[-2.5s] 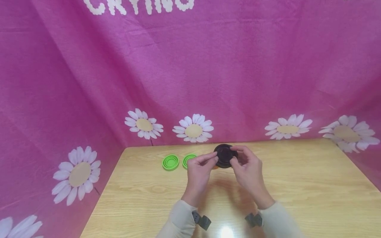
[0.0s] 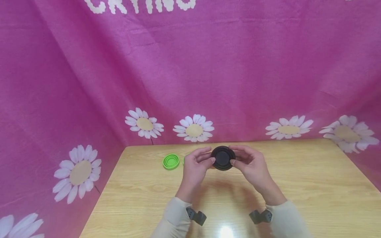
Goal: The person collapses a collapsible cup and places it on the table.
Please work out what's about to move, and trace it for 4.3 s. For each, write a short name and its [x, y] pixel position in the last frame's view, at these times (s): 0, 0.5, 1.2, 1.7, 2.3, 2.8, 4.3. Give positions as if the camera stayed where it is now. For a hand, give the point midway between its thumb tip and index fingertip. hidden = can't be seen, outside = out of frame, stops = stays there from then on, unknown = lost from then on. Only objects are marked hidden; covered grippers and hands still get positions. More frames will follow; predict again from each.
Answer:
black collapsible cup: [223, 158] [224, 155] [223, 155] [222, 153] [222, 153] [224, 153] [237, 159]
left hand: [215, 152] [212, 151] [215, 153] [215, 153] [218, 155] [220, 155] [235, 161]
right hand: [231, 153] [233, 151] [231, 152] [230, 150] [229, 154] [230, 154] [242, 160]

